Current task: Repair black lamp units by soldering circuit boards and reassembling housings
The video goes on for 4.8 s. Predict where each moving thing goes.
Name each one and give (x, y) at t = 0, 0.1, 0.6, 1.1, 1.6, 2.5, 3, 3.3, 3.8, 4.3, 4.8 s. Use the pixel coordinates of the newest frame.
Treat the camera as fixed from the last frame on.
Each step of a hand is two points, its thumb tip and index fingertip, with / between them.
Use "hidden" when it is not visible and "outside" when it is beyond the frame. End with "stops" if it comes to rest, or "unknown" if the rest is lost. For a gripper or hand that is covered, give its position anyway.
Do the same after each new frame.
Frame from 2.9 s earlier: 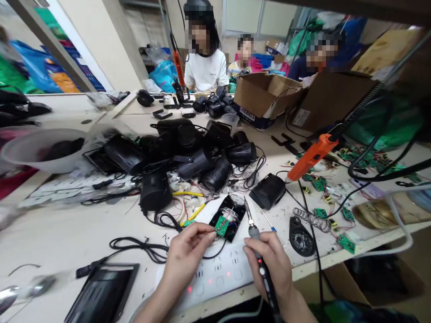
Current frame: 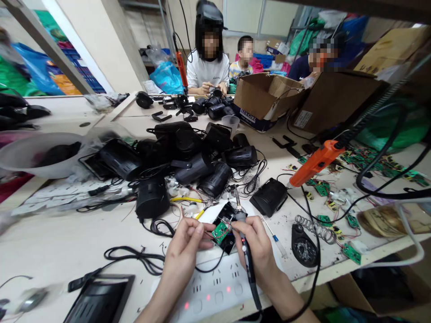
soldering iron: (243, 233) (243, 234) (250, 248) (247, 229) (244, 230) (252, 234) (240, 240) (262, 263) (287, 274) (236, 239) (237, 246)
small green circuit board: (220, 233) (220, 233) (225, 243) (226, 243) (227, 244) (227, 243) (222, 245) (223, 248) (223, 243) stops
left hand: (204, 222)/(203, 230) (204, 222)/(202, 230) (208, 245)/(208, 253) (223, 246)/(233, 251) (224, 239)/(226, 242) (222, 231)/(223, 239) (214, 241)/(218, 247) (214, 255)/(220, 258) (218, 258)/(219, 262) (213, 256)/(216, 262) (215, 252)/(220, 255)
right hand: (240, 235)/(230, 225) (240, 235)/(231, 224) (246, 248)/(238, 236) (242, 233)/(238, 219) (240, 236)/(232, 221) (243, 233)/(239, 221) (237, 244)/(227, 231) (250, 273)/(247, 263) (276, 281)/(270, 269) (232, 241)/(221, 227) (235, 246)/(224, 234)

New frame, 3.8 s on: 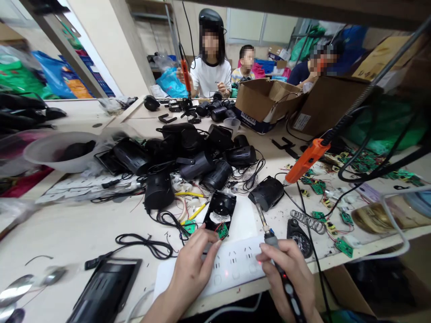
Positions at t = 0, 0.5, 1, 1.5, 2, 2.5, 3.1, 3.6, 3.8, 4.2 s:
soldering iron: (277, 254) (233, 228) (235, 233) (234, 237) (233, 239) (234, 239) (265, 256) (260, 255) (258, 254) (255, 252)
left hand: (217, 244)/(218, 248) (212, 242)/(215, 247) (214, 238)/(219, 241) (213, 228)/(213, 233) (214, 223)/(214, 228) (214, 224)/(216, 230) (211, 232)/(212, 239) stops
right hand: (267, 261)/(261, 249) (230, 230)/(221, 217) (233, 235)/(223, 223) (228, 241)/(221, 224) (227, 243)/(221, 225) (226, 245)/(222, 225) (264, 268)/(252, 252) unknown

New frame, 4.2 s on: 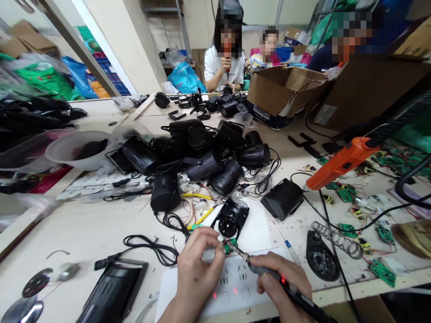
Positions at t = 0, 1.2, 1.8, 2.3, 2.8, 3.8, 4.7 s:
soldering iron: (271, 275) (298, 281) (278, 273) (276, 272) (279, 276) (291, 277) hidden
right hand: (265, 276)/(254, 265) (300, 276)/(282, 267) (268, 259)/(254, 257) (266, 258)/(254, 256) (269, 262)/(256, 259) (288, 266)/(272, 260) unknown

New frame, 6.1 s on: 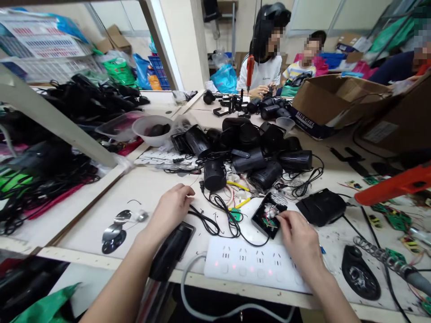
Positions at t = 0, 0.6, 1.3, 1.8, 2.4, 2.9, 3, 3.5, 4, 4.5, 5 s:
black power cord with plug: (202, 218) (214, 224) (245, 222) (241, 230) (240, 226) (242, 227) (250, 224) (227, 200) stops
left hand: (190, 196)/(195, 196) (207, 212)/(204, 215) (227, 275)/(235, 239) (228, 270)/(232, 237) (227, 269)/(236, 239) (228, 271)/(236, 240) (230, 271)/(237, 242) (242, 252)/(241, 231) (278, 237)/(266, 197) (269, 228)/(262, 195) (263, 227)/(260, 196)
right hand: (282, 216)/(280, 220) (285, 255)/(278, 256) (242, 252)/(247, 254) (240, 257)/(242, 260) (239, 256)/(240, 255) (239, 254)/(241, 257) (240, 248)/(241, 251) (273, 221)/(266, 220) (280, 216)/(277, 221) (280, 214)/(278, 217) (280, 213)/(276, 213)

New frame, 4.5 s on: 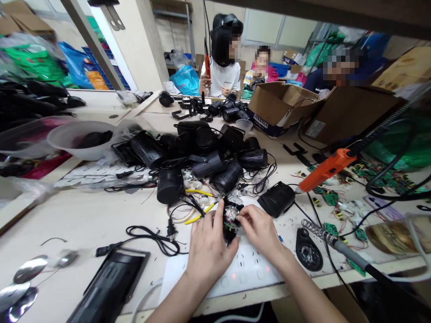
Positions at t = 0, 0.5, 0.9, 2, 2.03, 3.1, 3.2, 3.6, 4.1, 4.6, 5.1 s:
small green circuit board: (230, 228) (233, 220) (235, 222) (240, 216) (241, 217) (235, 227) (236, 227) (237, 227) (237, 227) stops
open black lamp housing: (230, 220) (223, 223) (225, 225) (224, 225) (223, 226) (223, 230) stops
left hand: (232, 233)/(222, 200) (223, 234)/(217, 203) (227, 244)/(219, 210) (227, 236)/(213, 202) (227, 236)/(214, 202) (227, 242)/(216, 212) (227, 243)/(215, 212) (228, 242)/(216, 211) stops
right hand: (241, 216)/(240, 220) (241, 216)/(237, 216) (238, 219)/(238, 220) (238, 217)/(242, 217) (238, 218)/(242, 217) (240, 226)/(238, 224) (240, 226)/(238, 224) (240, 225)/(240, 224) (240, 225)/(239, 225) (239, 225)/(238, 228) (243, 229)/(239, 233)

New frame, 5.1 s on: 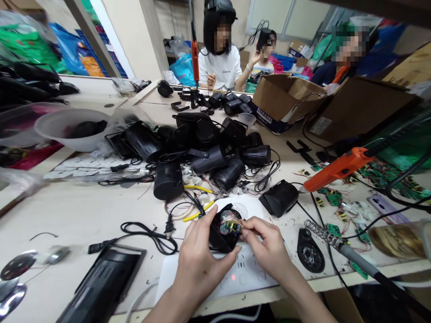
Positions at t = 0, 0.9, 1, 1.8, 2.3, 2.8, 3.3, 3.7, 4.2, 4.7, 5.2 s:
small green circuit board: (234, 227) (228, 241) (228, 241) (238, 230) (237, 231) (238, 228) (231, 229) (228, 229) (238, 235) stops
open black lamp housing: (224, 230) (227, 237) (227, 236) (238, 219) stops
left hand: (231, 242)/(217, 208) (227, 253)/(225, 220) (227, 253)/(224, 220) (240, 243)/(236, 209) (242, 249)/(234, 209) (222, 233)/(229, 223) (224, 234)/(228, 230) (224, 234)/(229, 227) (226, 234)/(235, 230) (229, 237)/(236, 238) (227, 237)/(233, 241)
right hand: (245, 229)/(240, 234) (244, 237)/(239, 249) (245, 236)/(239, 248) (250, 222)/(245, 226) (252, 223)/(245, 228) (243, 230)/(236, 224) (236, 231)/(230, 229) (239, 235)/(224, 232) (259, 230)/(250, 225) (253, 243)/(241, 236) (242, 264)/(236, 249)

